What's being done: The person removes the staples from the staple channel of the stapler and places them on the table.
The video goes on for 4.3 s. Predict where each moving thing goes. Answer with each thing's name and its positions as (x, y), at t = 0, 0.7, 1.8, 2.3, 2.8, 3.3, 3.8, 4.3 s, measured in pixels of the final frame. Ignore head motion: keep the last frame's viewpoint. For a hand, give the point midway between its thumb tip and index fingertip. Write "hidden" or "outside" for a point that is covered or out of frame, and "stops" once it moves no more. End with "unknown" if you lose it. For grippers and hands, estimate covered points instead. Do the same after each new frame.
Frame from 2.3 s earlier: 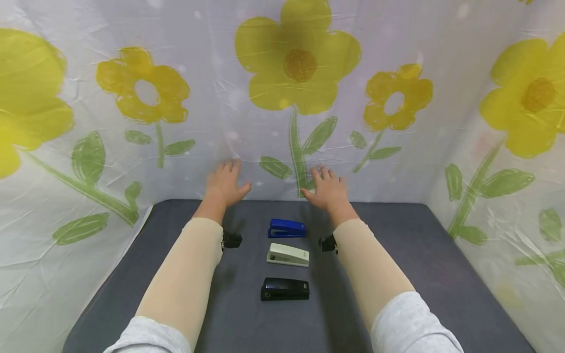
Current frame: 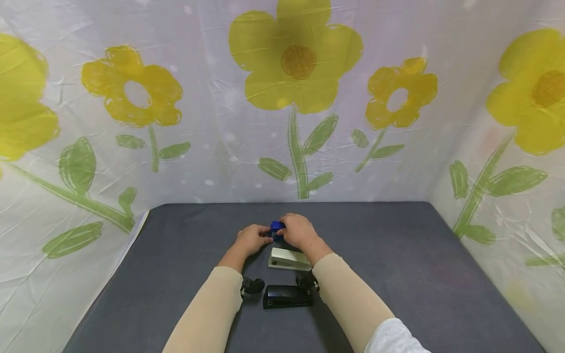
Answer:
blue stapler: (277, 230) (289, 234) (299, 235) (300, 234) (301, 234) (300, 233) (291, 234) (289, 234)
right hand: (273, 228) (286, 216) (318, 215) (329, 224) (330, 225) (317, 219) (293, 228) (290, 232)

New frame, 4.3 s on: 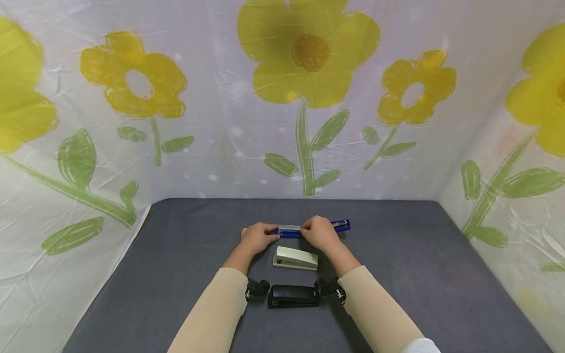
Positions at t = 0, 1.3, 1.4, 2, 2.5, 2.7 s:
small silver staple strip: hidden (294, 227) (294, 227) (302, 222) (313, 218) hidden
right hand: (295, 230) (292, 224) (293, 224) (302, 220) (313, 216) unknown

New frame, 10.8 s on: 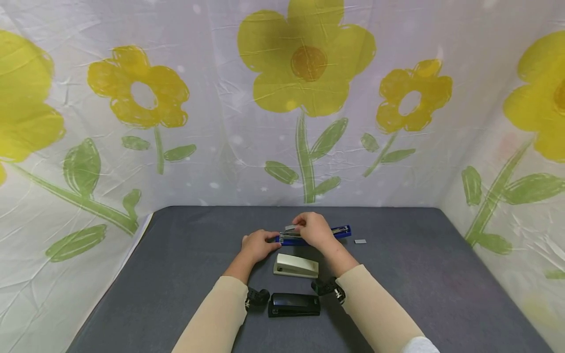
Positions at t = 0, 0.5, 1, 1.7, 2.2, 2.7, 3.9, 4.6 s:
small silver staple strip: (290, 227) (307, 222) (326, 219) (357, 224) (372, 230) (376, 240) stops
right hand: (291, 226) (308, 223) (326, 219) (357, 224) (371, 230) (377, 241) (371, 234) (329, 231)

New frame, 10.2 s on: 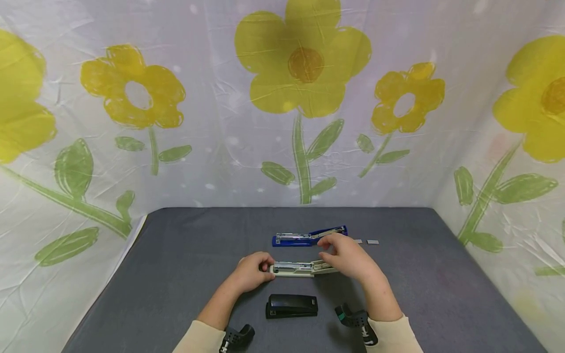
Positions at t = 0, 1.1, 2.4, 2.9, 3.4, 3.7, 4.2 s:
right hand: (313, 250) (297, 266) (293, 266) (288, 262) (289, 264) (290, 262) (297, 256)

